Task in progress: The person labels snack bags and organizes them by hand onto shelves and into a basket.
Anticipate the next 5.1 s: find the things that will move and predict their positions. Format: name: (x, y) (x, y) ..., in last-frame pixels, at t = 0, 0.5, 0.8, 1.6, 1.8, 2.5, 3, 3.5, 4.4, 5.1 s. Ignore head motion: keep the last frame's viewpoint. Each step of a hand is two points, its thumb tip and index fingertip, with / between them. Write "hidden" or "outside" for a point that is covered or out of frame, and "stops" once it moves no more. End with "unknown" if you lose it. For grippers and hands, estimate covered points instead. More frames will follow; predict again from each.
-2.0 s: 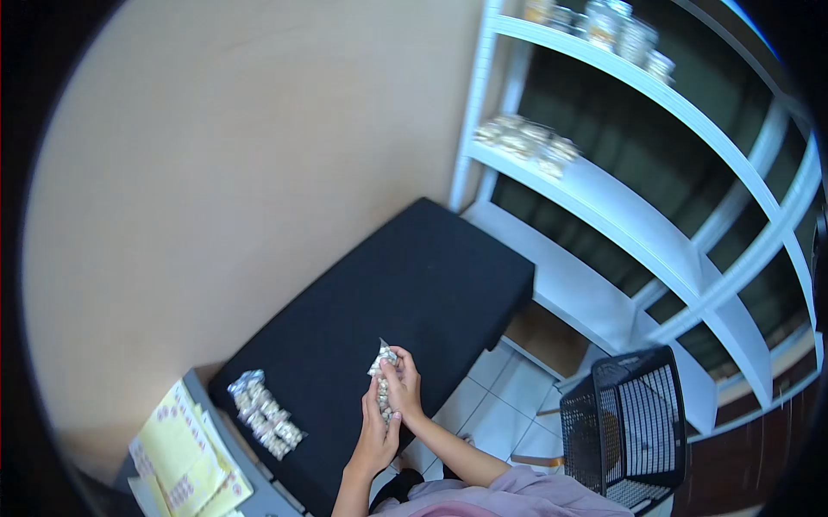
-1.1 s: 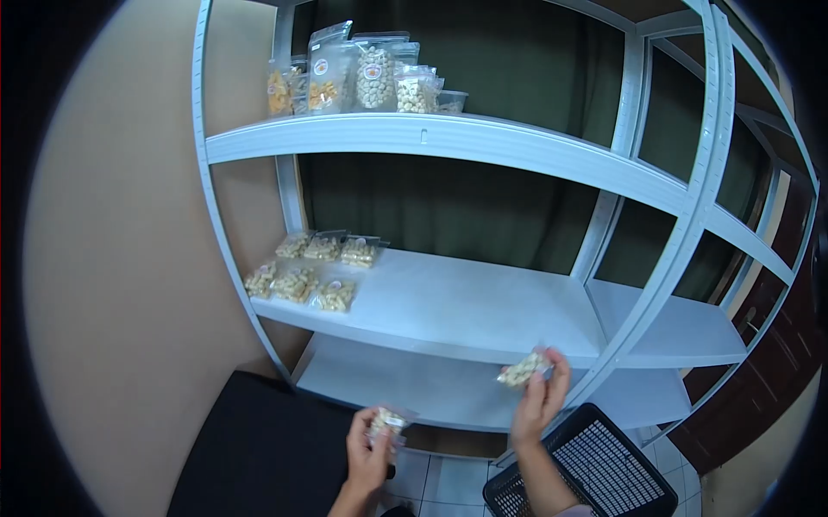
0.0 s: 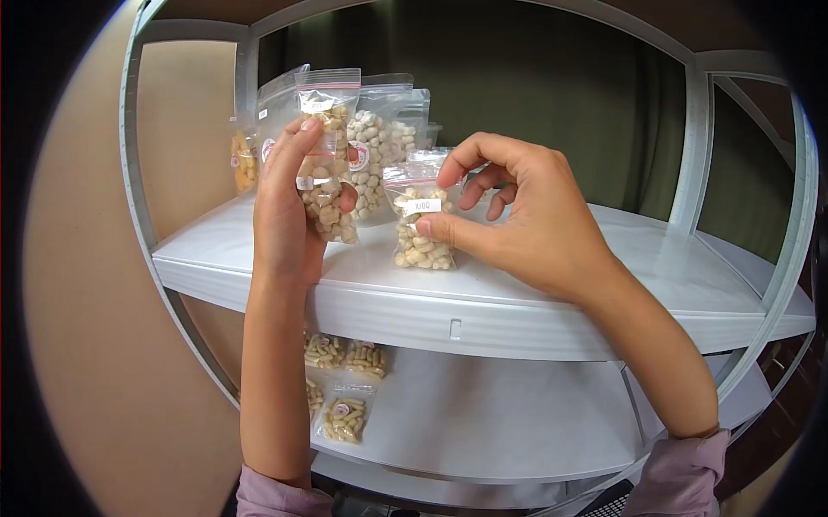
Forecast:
small zip bag of round white snacks: (422, 225) (417, 246) (418, 235) (422, 219) (422, 219) stops
small zip bag of round white snacks: (325, 116) (351, 122) (351, 122) (375, 125) (379, 126) (344, 120) (495, 137) (482, 180) hidden hidden
small zip bag of round white snacks: (329, 198) (339, 205) (338, 207) (347, 200) (347, 200) (338, 205) (329, 191) (320, 185) (324, 182) (490, 183)
left hand: (311, 120)/(336, 121) (331, 119)/(354, 126) (337, 125)/(356, 126) (410, 190)/(362, 127) (411, 194)/(364, 129) (376, 171)/(335, 119) (348, 159)/(323, 122) (296, 166)/(306, 122) (251, 174)/(258, 129) (243, 152)/(269, 116)
right hand: (434, 223)/(458, 193) (428, 238)/(462, 202) (425, 276)/(459, 224) (429, 259)/(471, 217) (425, 258)/(472, 219) (345, 124)/(375, 113) (497, 123)/(506, 124) (497, 169)/(499, 173) (309, 165)/(313, 125) (491, 167)/(491, 161)

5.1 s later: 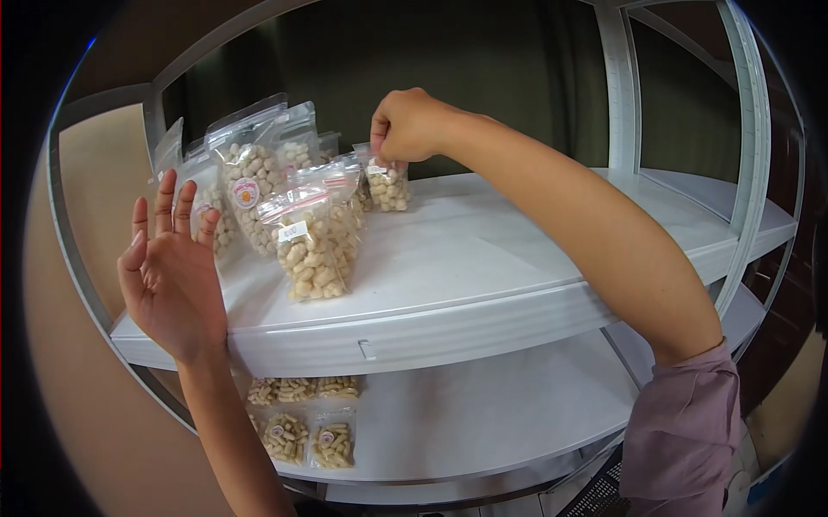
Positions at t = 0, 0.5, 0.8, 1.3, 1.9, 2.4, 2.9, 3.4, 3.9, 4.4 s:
left hand: (131, 231)/(153, 183) (130, 232)/(154, 183) (131, 233)/(154, 181) (131, 230)/(158, 179) (132, 232)/(158, 183) (173, 219)/(161, 172) outside/(257, 494) unknown
right hand: (387, 162)/(387, 156) (387, 158)/(384, 148) (389, 156)/(388, 149) (387, 150)/(389, 148) (382, 156)/(390, 133) (418, 88)/(421, 69) (521, 467)/(545, 480) outside outside unknown

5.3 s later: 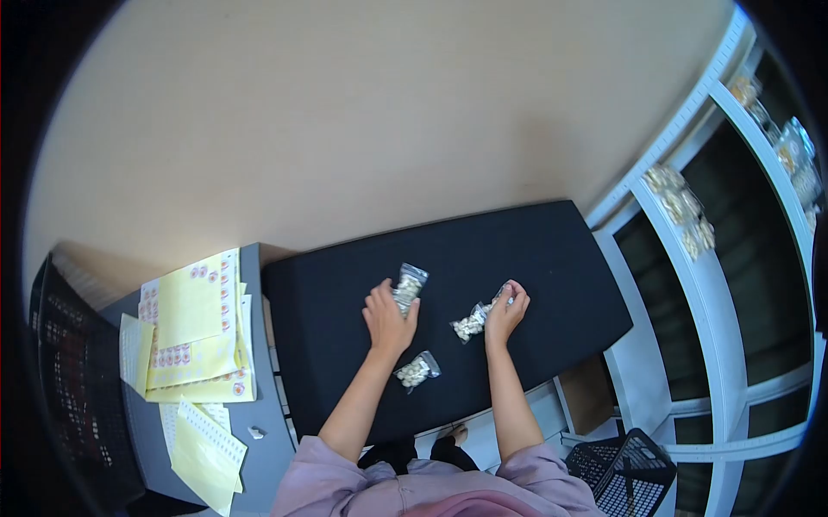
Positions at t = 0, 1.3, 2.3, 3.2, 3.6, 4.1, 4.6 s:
small zip bag of round white snacks: (471, 322) (771, 405) hidden hidden hidden hidden hidden
small zip bag of round white snacks: hidden (605, 300) hidden (710, 303) (705, 301) (745, 283) (819, 267)
small zip bag of round white snacks: hidden (602, 305) hidden (708, 302) (702, 300) (743, 280) (805, 261)
left hand: (413, 301)/(390, 283) (608, 308)/(609, 285) unknown
right hand: (506, 288)/(508, 283) (776, 406)/(779, 405) unknown

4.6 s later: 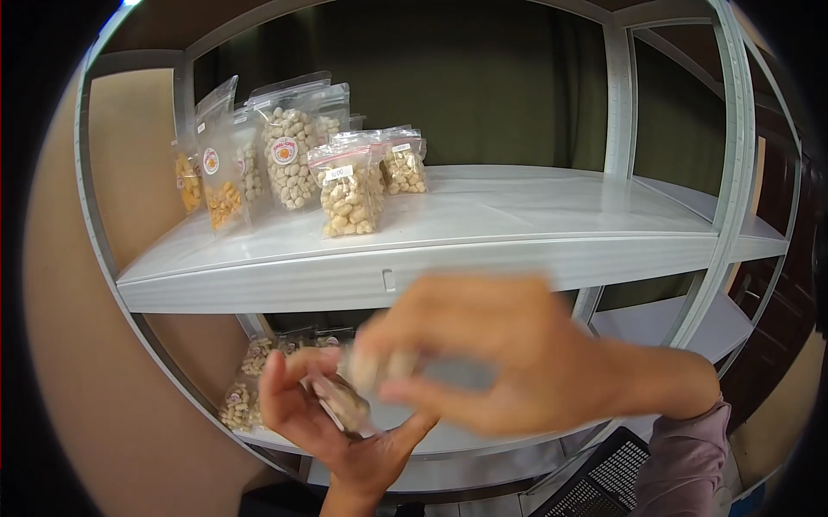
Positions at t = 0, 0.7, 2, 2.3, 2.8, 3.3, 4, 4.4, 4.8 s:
small zip bag of round white snacks: (378, 367) (404, 169) (403, 167) (402, 166) (400, 168) (411, 184) hidden hidden hidden
small zip bag of round white snacks: (342, 403) (321, 383) (341, 374) (342, 373) (317, 258) (418, 140) (407, 171) stops
left hand: (434, 400)/(273, 355) (343, 414)/(250, 346) (365, 407)/(278, 339) (369, 403)/(281, 339) (349, 299)/(258, 206) (406, 132)/(393, 93) (397, 171)/(390, 143) (400, 172)/(394, 132) unknown
right hand: (405, 375)/(386, 321) (401, 167)/(411, 145) (407, 174)/(403, 130) (406, 181)/(404, 134) (405, 178)/(401, 129) (418, 185)/(414, 138) (433, 178)/(426, 152) (434, 173)/(428, 147) (434, 177)/(428, 144)

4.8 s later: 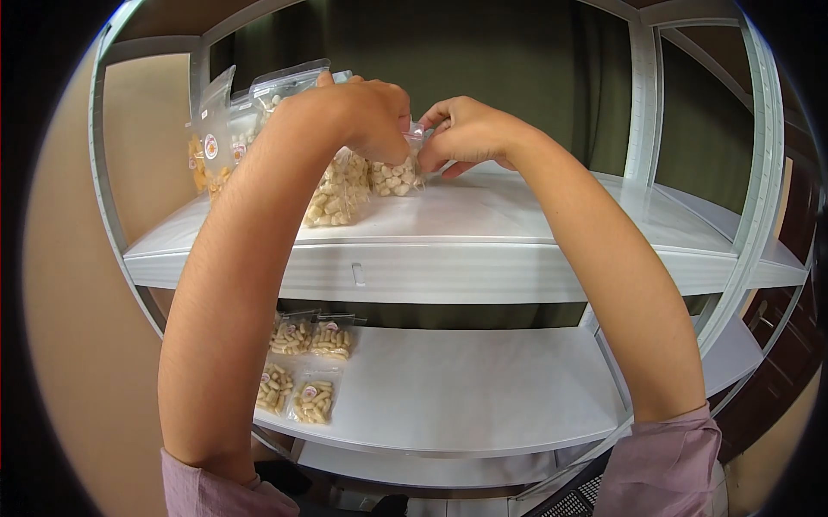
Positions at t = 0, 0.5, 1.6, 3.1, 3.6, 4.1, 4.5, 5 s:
small zip bag of round white snacks: hidden hidden hidden hidden outside (464, 513) (422, 82) (417, 132)
small zip bag of round white snacks: hidden hidden hidden hidden outside outside (340, 142) (387, 176)
right hand: (424, 169)/(426, 134) (410, 173)/(428, 121) (401, 89)/(460, 60) unknown

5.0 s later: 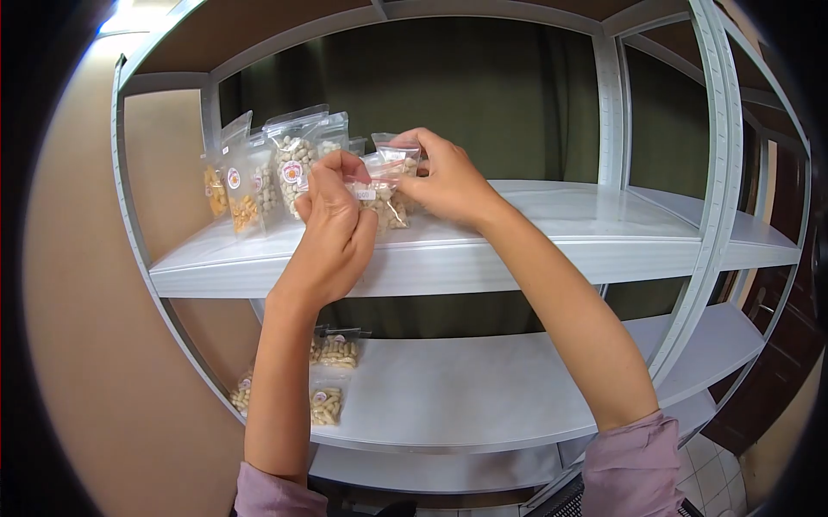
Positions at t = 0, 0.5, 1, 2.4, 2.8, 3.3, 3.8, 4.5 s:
small zip bag of round white snacks: (399, 165) (393, 190) (386, 195) (376, 196) stops
small zip bag of round white snacks: (375, 200) (358, 202) (354, 201) (331, 210) stops
left hand: (363, 211)/(353, 177) (352, 210)/(344, 166) (364, 207)/(331, 131) (357, 225)/(334, 187) unknown
right hand: (394, 179)/(394, 145) (384, 187)/(394, 166) (374, 200)/(410, 154) (372, 192)/(385, 157) (368, 199)/(378, 162) (372, 179)/(388, 140) (365, 192)/(384, 153) (371, 202)/(388, 154)

